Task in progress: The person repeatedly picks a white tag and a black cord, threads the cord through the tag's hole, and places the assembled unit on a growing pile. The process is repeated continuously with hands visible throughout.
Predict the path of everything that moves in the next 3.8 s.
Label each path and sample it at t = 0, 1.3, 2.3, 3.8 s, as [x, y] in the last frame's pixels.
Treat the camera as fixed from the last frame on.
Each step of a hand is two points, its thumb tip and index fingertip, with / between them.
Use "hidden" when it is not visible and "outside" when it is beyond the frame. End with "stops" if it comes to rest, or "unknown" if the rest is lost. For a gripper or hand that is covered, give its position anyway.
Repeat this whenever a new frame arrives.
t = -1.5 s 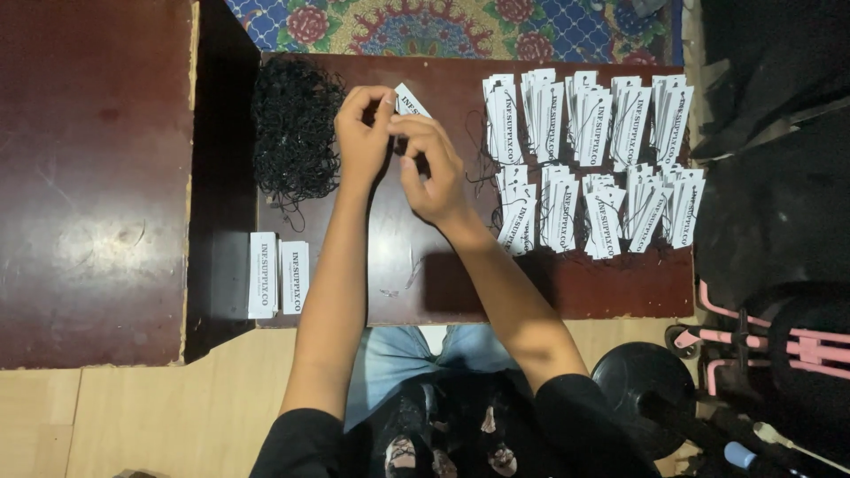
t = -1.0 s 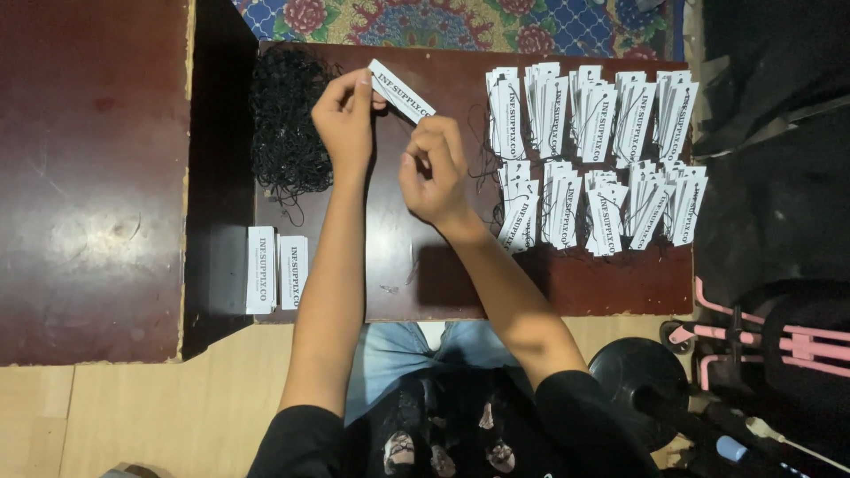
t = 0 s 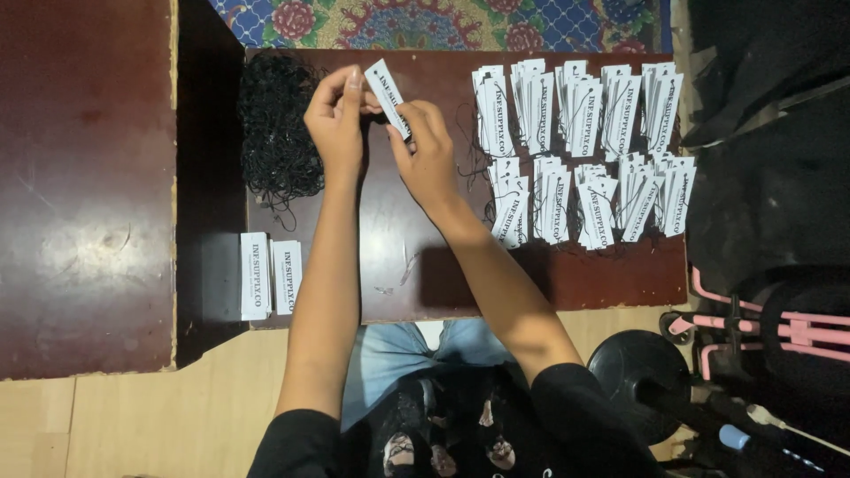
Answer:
white printed tag: [388, 100] [638, 180] [601, 201] [600, 207]
left hand: [355, 79]/[360, 70] [375, 84]/[394, 96] [380, 91]/[397, 98] [384, 93]/[400, 101]
right hand: [393, 127]/[394, 109] [615, 214]/[634, 201] [579, 205]/[605, 207] [510, 224]/[516, 216]

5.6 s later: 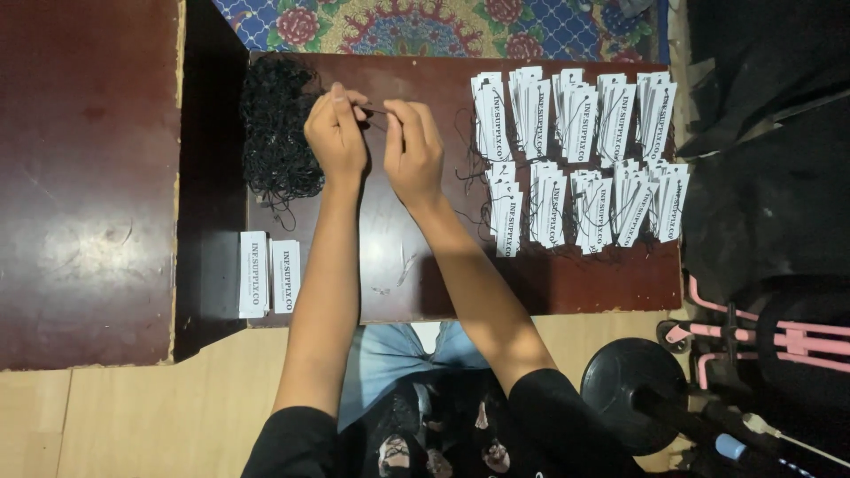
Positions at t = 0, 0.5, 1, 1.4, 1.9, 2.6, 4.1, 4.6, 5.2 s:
white printed tag: [286, 276] [286, 276] [286, 276] [286, 276] [286, 276] [286, 276] [281, 218] [410, 111] [408, 115]
black cord: [376, 110] [386, 116] [396, 109] [415, 129] [396, 118] [404, 120] [405, 120] [383, 119] hidden
left hand: [338, 92]/[366, 104] [297, 91]/[335, 104] [330, 96]/[351, 87] [338, 91]/[354, 91] [391, 105]/[412, 100] [405, 119]/[411, 122] [401, 109]/[407, 115] [365, 94]/[381, 98] [388, 107]/[399, 104]
right hand: [396, 115]/[388, 105] [433, 118]/[424, 105] [440, 103]/[439, 94] [447, 107]/[448, 97] [409, 120]/[395, 117] [415, 109]/[419, 105] [289, 209]/[289, 185] [419, 104]/[418, 88] [405, 105]/[400, 88]

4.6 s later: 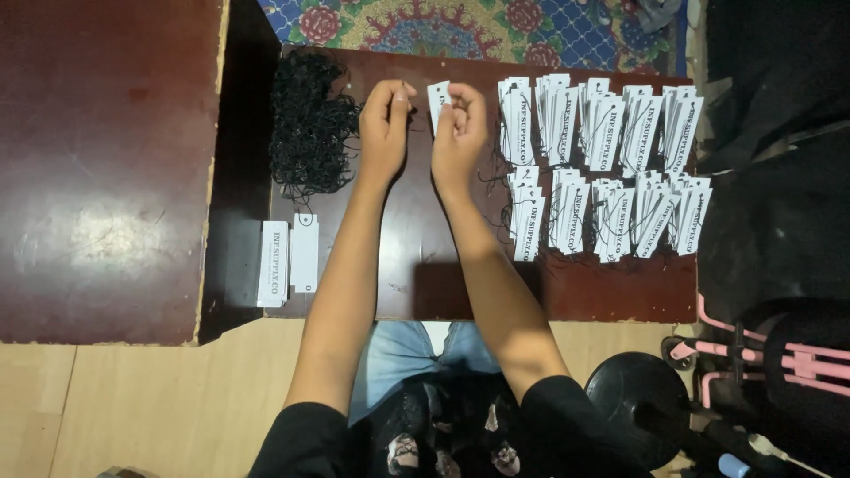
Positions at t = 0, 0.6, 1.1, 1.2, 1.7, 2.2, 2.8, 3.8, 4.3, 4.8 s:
white printed tag: [441, 110] [440, 114] [439, 115] [439, 114] [441, 110] [416, 109] [378, 87] [392, 82] [385, 84] [401, 81]
left hand: [398, 91]/[413, 96] [419, 105]/[429, 103] [419, 105]/[428, 99] [419, 103]/[428, 97] [421, 104]/[435, 94] [395, 88]/[400, 91] [344, 82]/[351, 79] [391, 88]/[394, 90] [384, 87]/[385, 95] [403, 91]/[403, 88]
right hand: [448, 105]/[449, 89] [435, 104]/[432, 87] [430, 107]/[427, 93] [429, 107]/[428, 92] [431, 103]/[430, 97] [426, 120]/[424, 124] [436, 119]/[442, 125] [404, 116]/[414, 109] [403, 115]/[413, 111] [412, 116]/[414, 111]

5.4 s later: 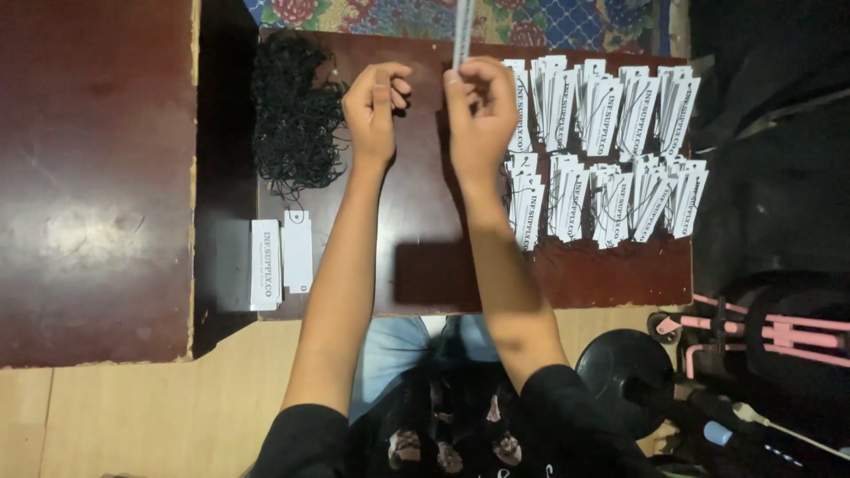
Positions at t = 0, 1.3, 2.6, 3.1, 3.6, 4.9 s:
white printed tag: [464, 32] [608, 103] [606, 118] stops
left hand: [380, 74]/[409, 74] [385, 70]/[413, 75] [373, 69]/[397, 74] [290, 69]/[333, 64] [417, 85]/[420, 44] [405, 83]/[412, 83]
right hand: [451, 74]/[457, 70] [595, 131]/[606, 140] [406, 87]/[399, 94] [467, 90]/[456, 91] [422, 82]/[416, 69] [291, 256]/[294, 204]

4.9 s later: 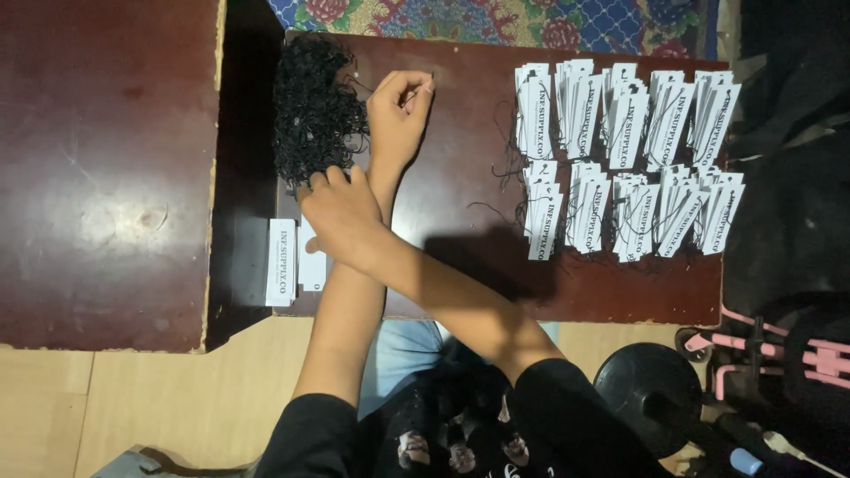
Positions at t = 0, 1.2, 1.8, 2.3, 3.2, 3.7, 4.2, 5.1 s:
white printed tag: [312, 256] [464, 108] [463, 102] [461, 98] [455, 102] [417, 87] [415, 89] [422, 79]
left hand: [427, 85]/[433, 86] [437, 81]/[440, 78] [449, 91]/[454, 93] [451, 96]/[460, 91] [432, 80]/[436, 79] [384, 67]/[387, 68] [384, 68]/[389, 67] [384, 67]/[399, 72]
right hand: [308, 252]/[314, 201] [478, 91]/[478, 78] [455, 98]/[458, 83] [457, 95]/[457, 86] [459, 93]/[459, 99] [433, 141]/[429, 144] [425, 119]/[430, 106] [431, 113]/[432, 103]

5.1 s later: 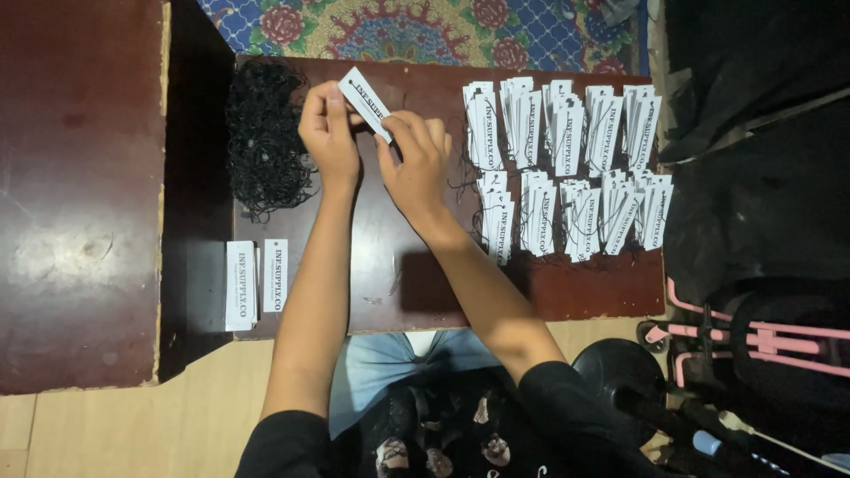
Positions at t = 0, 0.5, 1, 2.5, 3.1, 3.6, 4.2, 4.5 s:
white printed tag: [368, 105] [511, 47] [650, 94] [642, 129] stops
left hand: [332, 93]/[347, 97] [337, 89]/[364, 101] [346, 88]/[369, 104] [272, 103]/[317, 116] [376, 102]/[375, 128] [328, 86]/[344, 86] [302, 83]/[310, 82] [388, 111]/[390, 118]
right hand: [380, 135]/[381, 126] [500, 104]/[507, 86] [635, 129]/[646, 125] [344, 143]/[329, 132] [394, 109]/[390, 111] [385, 138]/[386, 136] [413, 121]/[415, 130] [344, 153]/[322, 147]

